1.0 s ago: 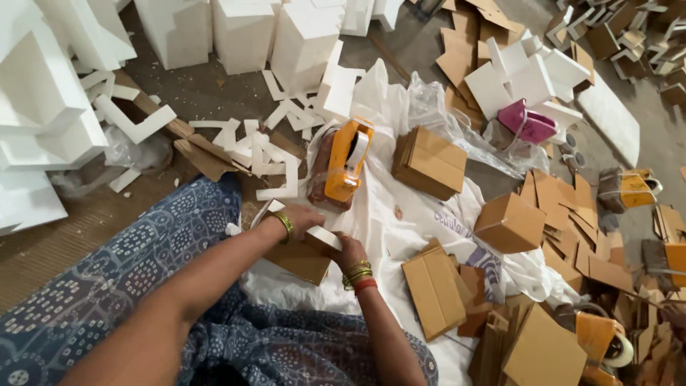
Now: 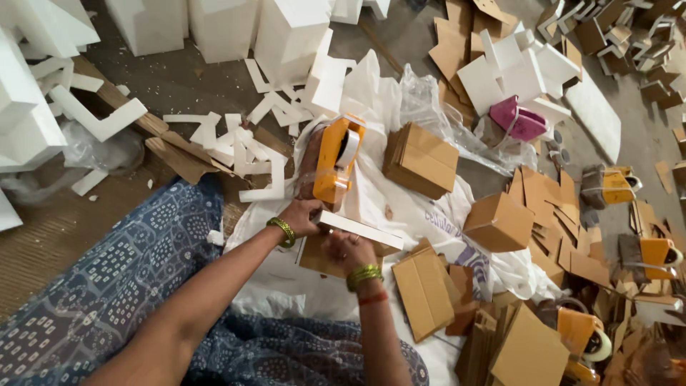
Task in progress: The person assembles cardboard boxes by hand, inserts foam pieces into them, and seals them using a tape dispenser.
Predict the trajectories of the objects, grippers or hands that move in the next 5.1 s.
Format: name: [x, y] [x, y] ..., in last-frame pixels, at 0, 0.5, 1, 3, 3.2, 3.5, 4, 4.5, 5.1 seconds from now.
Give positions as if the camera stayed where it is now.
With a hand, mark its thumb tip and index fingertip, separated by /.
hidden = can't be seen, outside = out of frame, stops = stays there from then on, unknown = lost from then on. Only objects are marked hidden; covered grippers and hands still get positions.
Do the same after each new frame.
cardboard-lined foam corner piece: [345, 242] [342, 247] [340, 243] [512, 177] hidden hidden hidden hidden hidden
stack of flat cardboard sheets: [528, 350] [528, 350] [528, 350] [528, 350] [528, 350] [528, 350] [528, 350] [512, 332] [507, 339]
left hand: [322, 227]/[326, 213] [316, 236]/[332, 218] [327, 236]/[328, 217] [262, 236]/[270, 223] [258, 234]/[264, 220] [267, 238]/[275, 228] [406, 277]/[402, 268] [493, 323]/[452, 302] [482, 343]/[466, 312]
right hand: [336, 228]/[332, 237] [329, 239]/[324, 240] [325, 252]/[332, 251] [465, 215]/[476, 187] outside [574, 367]/[605, 377] [535, 345]/[562, 354] [511, 347]/[520, 347] [513, 357]/[509, 356]

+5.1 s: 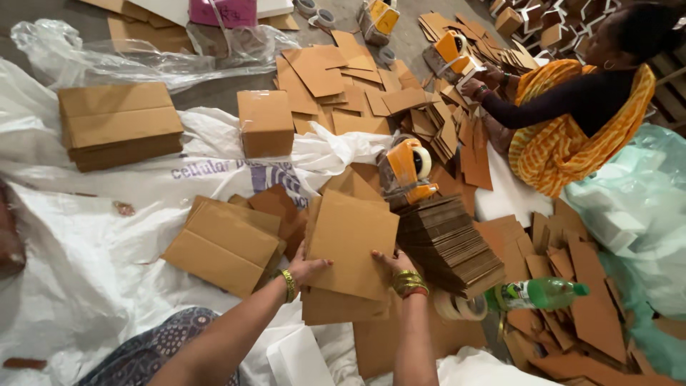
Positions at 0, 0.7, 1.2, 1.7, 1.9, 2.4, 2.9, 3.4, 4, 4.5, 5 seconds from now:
stack of flat cardboard sheets: [349, 244] [259, 284] [150, 354] [146, 332] [15, 362] outside outside outside stops
left hand: [328, 265]/[312, 241] [200, 298]/[215, 208] [144, 363]/[139, 280] [150, 347]/[128, 280] [74, 347]/[90, 316] [51, 372]/[86, 358] [58, 278]/[71, 265] outside outside outside outside
right hand: [375, 251]/[381, 248] [322, 296]/[315, 291] [246, 357]/[263, 330] [264, 319]/[279, 296] [200, 289]/[227, 247] [47, 303]/[48, 264] [34, 353]/outside outside outside outside outside

